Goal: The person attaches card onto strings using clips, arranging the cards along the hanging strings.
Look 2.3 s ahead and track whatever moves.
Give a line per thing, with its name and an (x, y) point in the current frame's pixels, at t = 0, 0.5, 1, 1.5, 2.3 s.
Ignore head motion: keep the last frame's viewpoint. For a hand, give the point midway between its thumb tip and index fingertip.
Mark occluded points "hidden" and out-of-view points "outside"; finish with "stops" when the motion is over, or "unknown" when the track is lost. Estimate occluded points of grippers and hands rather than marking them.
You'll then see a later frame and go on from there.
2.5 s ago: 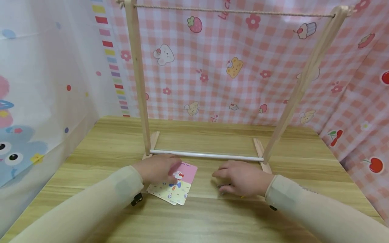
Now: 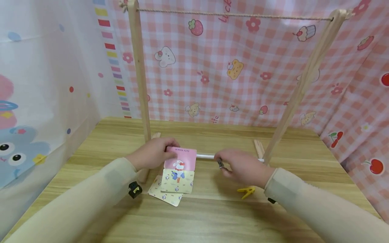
pink and yellow bunny card: (179, 170) (181, 151) (180, 133) (179, 112) (183, 90)
gray clothespin: (220, 163) (218, 146) (217, 124) (217, 98) (217, 62)
left hand: (178, 151) (178, 141) (177, 126) (177, 106) (178, 81)
right hand: (216, 164) (218, 145) (218, 124) (219, 100) (219, 64)

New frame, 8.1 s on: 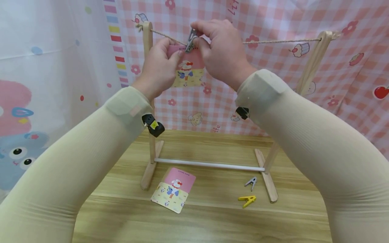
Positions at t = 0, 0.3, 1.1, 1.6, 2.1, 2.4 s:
gray clothespin: (190, 41) (190, 40) (191, 39) (191, 36) (191, 32) (191, 30)
left hand: (183, 53) (183, 53) (183, 52) (180, 50) (178, 47) (177, 46)
right hand: (190, 37) (190, 36) (191, 34) (192, 32) (195, 31) (199, 35)

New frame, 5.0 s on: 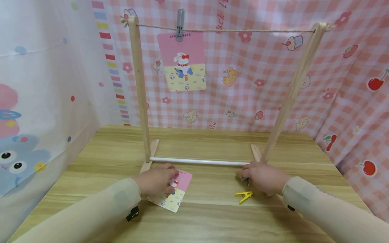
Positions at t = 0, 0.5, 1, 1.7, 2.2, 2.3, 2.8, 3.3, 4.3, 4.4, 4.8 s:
gray clothespin: (247, 180) (248, 182) (248, 182) (247, 181) (247, 181) (247, 181) (247, 180) (245, 180) (243, 178) (243, 177) (243, 173)
left hand: (178, 180) (178, 180) (178, 180) (177, 181) (177, 179) (177, 179) (177, 176) (177, 175) (177, 171) (177, 171) (176, 168)

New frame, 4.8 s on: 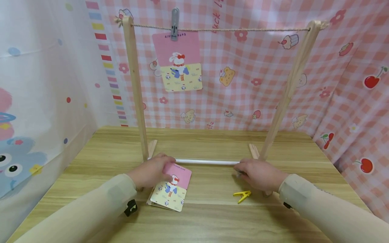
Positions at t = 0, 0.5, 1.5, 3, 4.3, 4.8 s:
pink and yellow bunny card: (171, 186) (172, 183) (178, 167) (189, 145) (202, 126) (206, 118)
gray clothespin: (241, 173) (240, 167) (240, 158) (239, 135) (241, 114) (242, 102)
left hand: (174, 168) (175, 161) (179, 148) (187, 131) (197, 113) (201, 104)
right hand: (234, 172) (233, 166) (235, 157) (236, 135) (239, 115) (241, 103)

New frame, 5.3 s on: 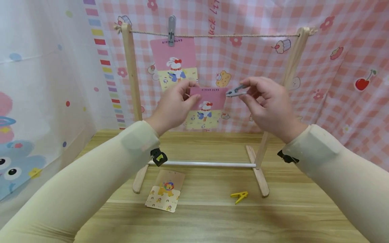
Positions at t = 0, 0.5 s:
pink and yellow bunny card: (206, 108) (209, 95)
gray clothespin: (237, 91) (240, 74)
left hand: (200, 95) (202, 83)
right hand: (237, 92) (239, 76)

